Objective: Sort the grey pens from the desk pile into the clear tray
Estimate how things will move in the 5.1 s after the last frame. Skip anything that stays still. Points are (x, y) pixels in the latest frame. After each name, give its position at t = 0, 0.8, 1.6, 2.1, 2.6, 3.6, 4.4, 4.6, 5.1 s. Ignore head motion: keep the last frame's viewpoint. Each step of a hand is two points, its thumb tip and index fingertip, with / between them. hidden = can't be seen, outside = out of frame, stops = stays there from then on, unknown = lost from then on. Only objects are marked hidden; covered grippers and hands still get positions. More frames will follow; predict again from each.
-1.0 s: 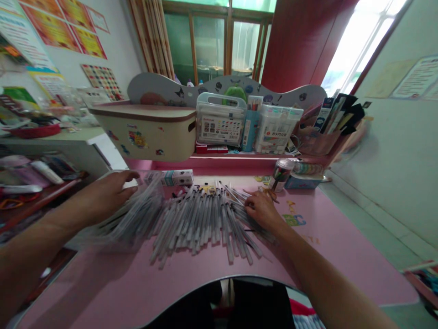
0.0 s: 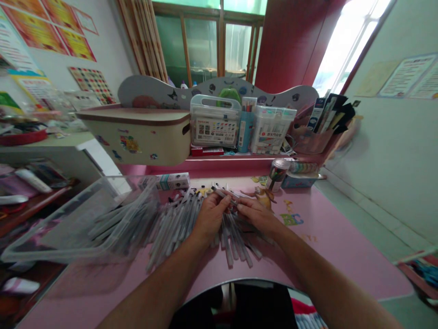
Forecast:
grey pen: (229, 198) (228, 199) (224, 201) (225, 197) (226, 197) (225, 197) (225, 198) (225, 197) (217, 193)
left hand: (233, 197)/(233, 198) (230, 194)/(230, 197) (231, 202)/(235, 199) (228, 192)/(230, 193) (228, 192)/(230, 194) (228, 192)/(230, 194) (228, 192)/(230, 194) (228, 192)/(230, 194) (223, 189)/(226, 193)
right hand: (236, 208)/(232, 210) (233, 207)/(229, 211) (242, 196)/(249, 208) (244, 193)/(248, 204) (244, 196)/(245, 201) (242, 199)/(245, 206) unknown

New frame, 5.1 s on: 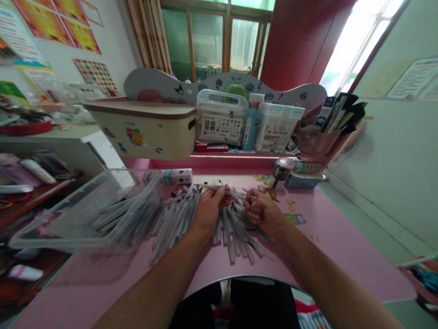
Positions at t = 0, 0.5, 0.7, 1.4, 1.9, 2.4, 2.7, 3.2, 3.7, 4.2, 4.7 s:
grey pen: (220, 189) (195, 184) (190, 185) (228, 217) (233, 222) (223, 208) (174, 153) hidden hidden hidden hidden
thin pen refill: hidden (232, 190) (241, 182) (240, 194) (222, 185) (193, 172) (163, 157) hidden hidden hidden hidden
left hand: (227, 186)/(229, 190) (199, 177)/(204, 181) (201, 180)/(200, 181) (230, 199)/(233, 195) (234, 202)/(239, 198) (228, 194)/(230, 193) (195, 170)/(194, 166) unknown
right hand: (250, 204)/(250, 199) (249, 195)/(256, 201) (255, 190)/(259, 196) (252, 203)/(251, 193) (242, 214)/(230, 190) (256, 198)/(249, 183) (250, 206)/(247, 209) (251, 212)/(252, 216) (252, 211)/(251, 213) (242, 206)/(242, 205) (240, 206)/(237, 213)

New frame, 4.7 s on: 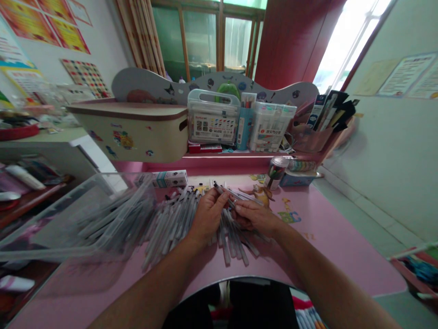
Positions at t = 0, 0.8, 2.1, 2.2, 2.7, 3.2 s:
right hand: (234, 207)/(232, 214) (231, 206)/(232, 214) (242, 190)/(245, 203) (240, 192)/(244, 203) (238, 195)/(242, 206) (236, 198)/(241, 203)

